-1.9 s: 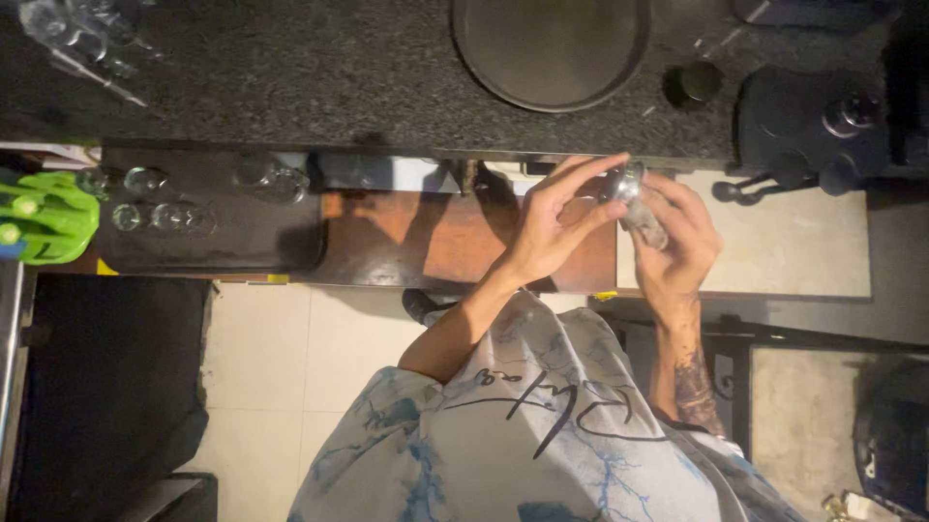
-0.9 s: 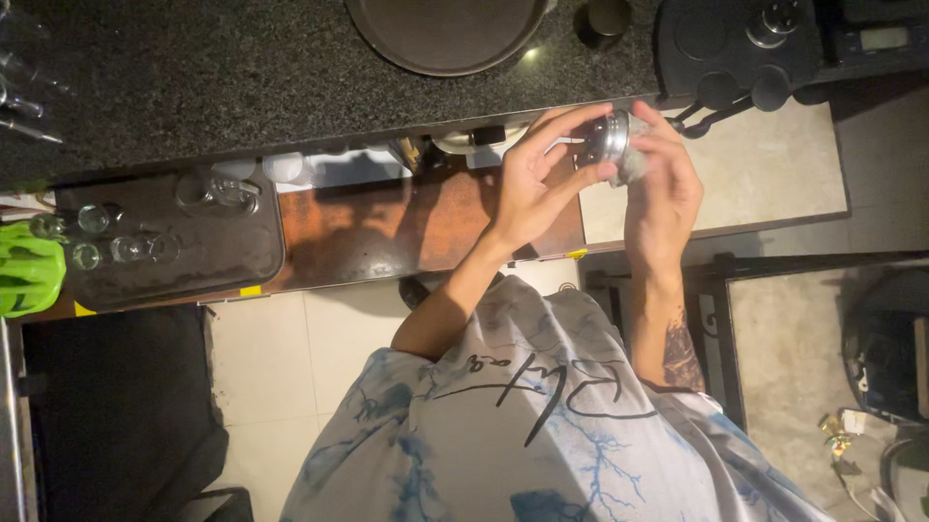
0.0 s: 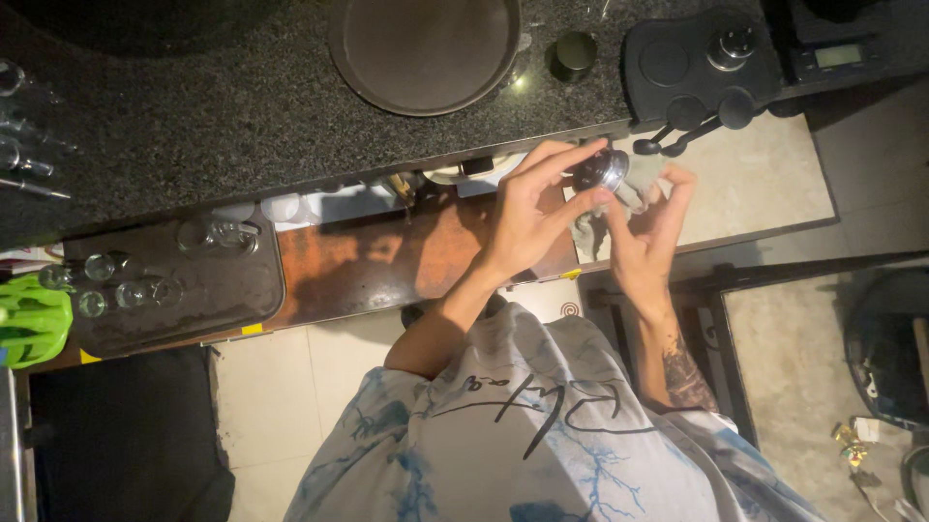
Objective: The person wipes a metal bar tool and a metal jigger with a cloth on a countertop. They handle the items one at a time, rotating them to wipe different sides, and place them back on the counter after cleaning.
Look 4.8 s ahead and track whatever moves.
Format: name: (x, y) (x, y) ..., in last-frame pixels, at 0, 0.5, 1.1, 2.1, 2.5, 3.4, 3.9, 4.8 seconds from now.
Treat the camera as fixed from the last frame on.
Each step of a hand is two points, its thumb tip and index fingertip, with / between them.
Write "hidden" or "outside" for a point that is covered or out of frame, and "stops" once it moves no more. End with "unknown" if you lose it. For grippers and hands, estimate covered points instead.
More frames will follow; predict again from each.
round black and silver metal tool: (599, 171) (608, 178) (611, 179) (600, 167) (596, 167) (582, 145) (584, 161) (590, 159)
grey cloth: (633, 188) (629, 201) (645, 192) (632, 188) (625, 203) (620, 194) (648, 153) (637, 169)
left hand: (603, 201)/(601, 142) (610, 206)/(614, 144) (609, 219)/(616, 151) (601, 203)/(605, 142) (600, 196)/(602, 136) (587, 171)/(584, 112) (596, 194)/(584, 114) (599, 190)/(590, 125)
right hand: (602, 197)/(640, 167) (610, 203)/(636, 174) (617, 198)/(639, 163) (618, 197)/(633, 165) (613, 205)/(628, 172) (613, 198)/(638, 171) (627, 162)/(671, 126) (623, 181)/(660, 147)

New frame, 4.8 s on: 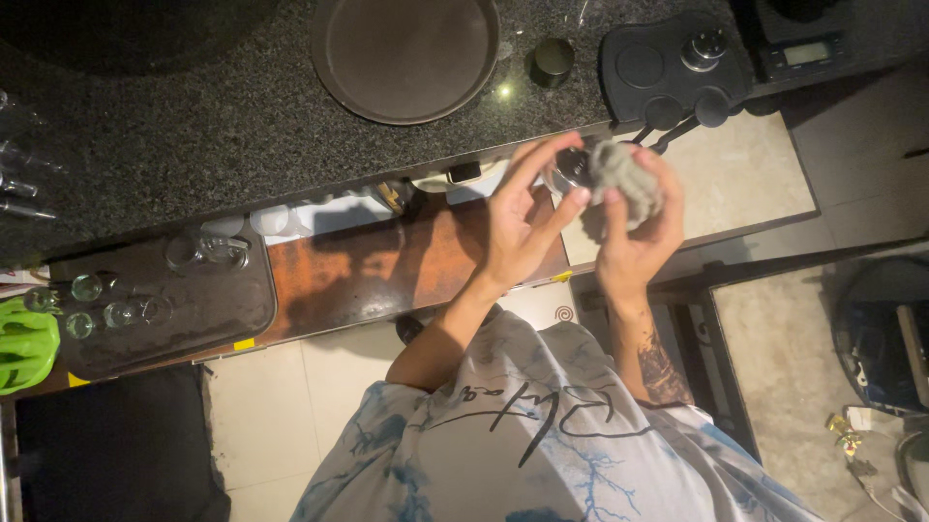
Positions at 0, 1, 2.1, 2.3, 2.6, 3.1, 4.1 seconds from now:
round black and silver metal tool: (575, 170) (595, 182) (601, 190) (620, 192) (608, 201) (651, 186) (642, 184)
grey cloth: (621, 178) (636, 169) (614, 161) (624, 165) (597, 178) (602, 182) (605, 184)
left hand: (585, 200)/(574, 137) (607, 207)/(592, 138) (613, 220)/(585, 143) (602, 208)/(584, 137) (559, 158)/(600, 129) (582, 186)/(606, 155) (602, 201)/(618, 162)
right hand: (609, 190)/(642, 157) (626, 189)/(648, 156) (584, 186)/(627, 140) (611, 185)/(637, 143) (588, 197)/(602, 156) (630, 172)/(666, 160) (620, 213)/(658, 142)

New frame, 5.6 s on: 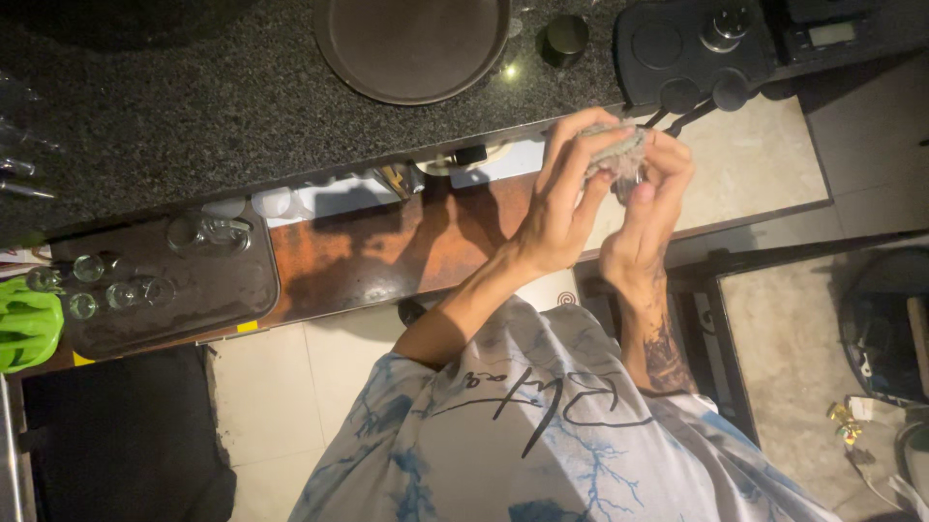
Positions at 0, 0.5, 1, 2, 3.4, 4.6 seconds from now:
round black and silver metal tool: (631, 174) (642, 158) (639, 153) (644, 145) (606, 167) (631, 163)
grey cloth: (617, 152) (623, 159) (613, 162) (617, 171) (577, 152) (577, 164)
left hand: (608, 175)/(624, 137) (615, 178)/(633, 137) (615, 180)/(619, 151) (623, 188)/(634, 160) (581, 161)/(582, 139) (590, 158)/(591, 145)
right hand: (654, 180)/(647, 144) (657, 172)/(648, 135) (644, 173)/(644, 134) (656, 170)/(660, 128) (597, 187)/(631, 154) (588, 189)/(660, 182)

